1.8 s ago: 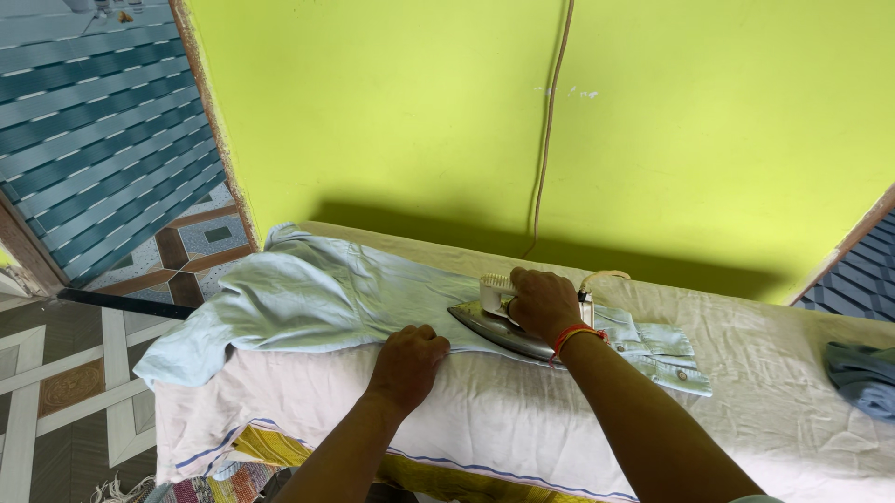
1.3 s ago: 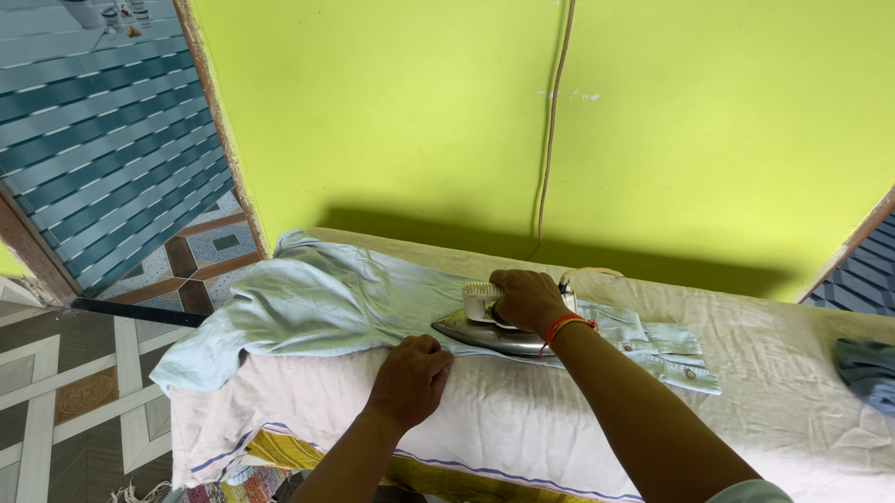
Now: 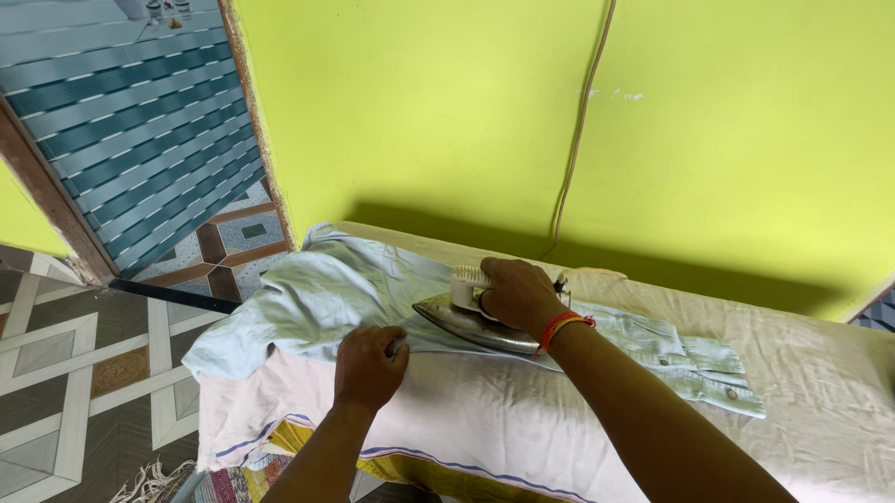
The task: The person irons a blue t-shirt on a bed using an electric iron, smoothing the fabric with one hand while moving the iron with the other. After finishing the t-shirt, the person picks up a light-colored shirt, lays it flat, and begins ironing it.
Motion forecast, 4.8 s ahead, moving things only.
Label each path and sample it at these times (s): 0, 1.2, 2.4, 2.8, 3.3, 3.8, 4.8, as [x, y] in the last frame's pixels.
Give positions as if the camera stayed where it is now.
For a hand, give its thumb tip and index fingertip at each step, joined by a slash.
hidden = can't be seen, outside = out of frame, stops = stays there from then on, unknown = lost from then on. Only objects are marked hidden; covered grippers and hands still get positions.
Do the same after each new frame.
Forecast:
electric iron with white handle: [487, 316] [470, 331] [447, 301] [435, 285] [455, 305] [451, 292] [484, 303]
left hand: [404, 346]/[400, 335] [397, 342]/[396, 307] [405, 329]/[405, 322] stops
right hand: [489, 292]/[492, 285] [435, 285]/[470, 302] [428, 256]/[445, 259] [415, 233]/[428, 245] [433, 253]/[453, 263] [429, 242]/[453, 259] [456, 261]/[485, 275]

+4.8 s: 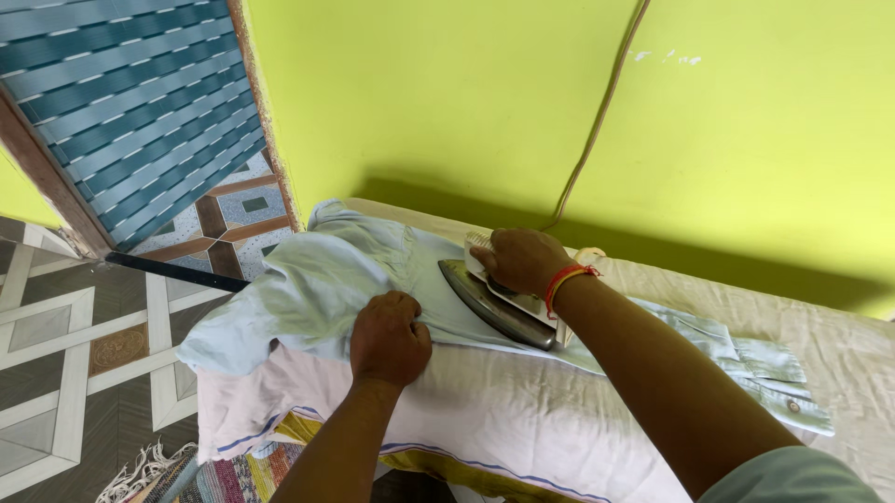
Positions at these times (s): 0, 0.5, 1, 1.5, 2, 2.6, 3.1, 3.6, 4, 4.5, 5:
electric iron with white handle: [503, 296] [504, 296] [515, 296] [541, 301] [539, 293] [552, 300] [544, 282] [552, 273] [558, 274] [584, 288] [587, 290]
left hand: [414, 324]/[416, 314] [413, 322]/[415, 313] [411, 323]/[414, 315] [409, 321]/[414, 312] [463, 215]/[464, 220] [476, 236]/[478, 225] [475, 226]/[478, 234] [475, 248]/[487, 243] [472, 245]/[490, 241] [502, 255]/[497, 233] [501, 256]/[494, 244]
right hand: [473, 249]/[504, 265] [471, 251]/[508, 260] [478, 251]/[518, 267] [513, 264]/[531, 260] [524, 269]/[528, 254] [550, 272]/[542, 251] [536, 255]/[530, 227] [544, 249]/[539, 225] [548, 250]/[547, 232] [556, 255]/[565, 255] [562, 259]/[569, 260]

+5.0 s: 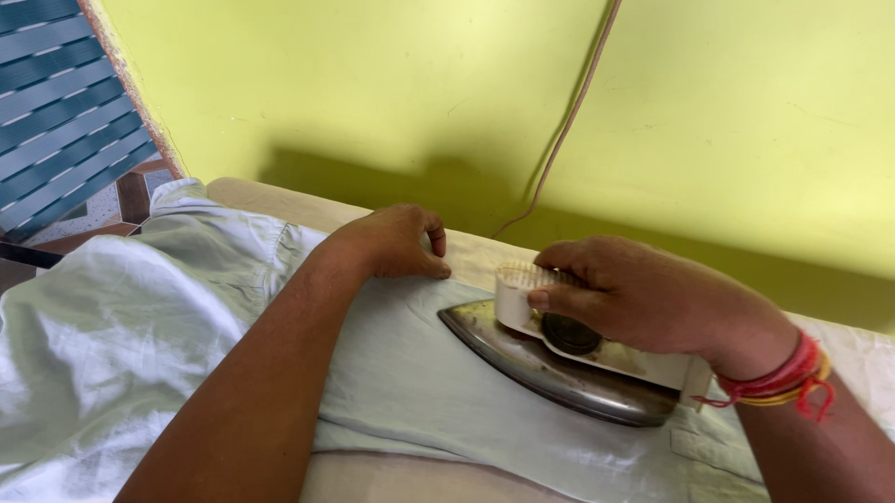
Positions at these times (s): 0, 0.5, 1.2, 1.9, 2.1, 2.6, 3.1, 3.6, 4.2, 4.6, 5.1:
electric iron with white handle: [569, 351] [576, 352] [532, 345] [594, 345] [541, 339] [547, 341] [534, 334] [538, 333] [538, 331] [544, 324] [544, 324]
left hand: [441, 277]/[433, 256] [451, 291]/[434, 257] [462, 288]/[440, 245] [464, 288]/[445, 245] [464, 291]/[444, 246] [465, 291]/[445, 246] [469, 289]/[448, 247] [473, 288]/[448, 247] [470, 289]/[448, 245] [466, 279]/[445, 243] [449, 236]/[442, 237]
right hand: [527, 296]/[542, 291] [537, 298]/[543, 284] [510, 296]/[516, 292] [552, 298]/[553, 279] [502, 293]/[511, 282] [513, 298]/[521, 290] [505, 289]/[505, 275] [513, 294]/[517, 289] [510, 288]/[512, 271] [513, 274]/[523, 271] [505, 268]/[514, 257]

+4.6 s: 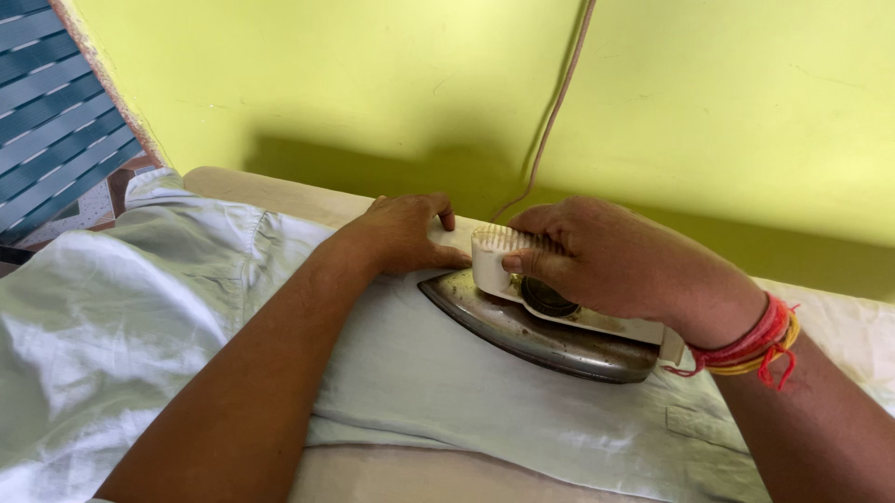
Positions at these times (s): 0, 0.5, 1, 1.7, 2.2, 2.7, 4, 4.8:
electric iron with white handle: [545, 310] [545, 310] [511, 354] [492, 319] [536, 304] [561, 306] [600, 331] [629, 334]
left hand: [465, 266]/[443, 230] [447, 222]/[440, 223] [435, 185]/[429, 207] [440, 181]/[426, 208] [441, 192]/[426, 209] [448, 220]/[440, 220] [444, 191]/[437, 194] [584, 167]/[591, 189]
right hand: [511, 259]/[523, 256] [503, 253]/[513, 242] [482, 306]/[483, 272] [495, 268]/[503, 263] [566, 261]/[549, 253] [569, 260]/[585, 268] [582, 294]/[580, 273] [685, 199]/[654, 183]

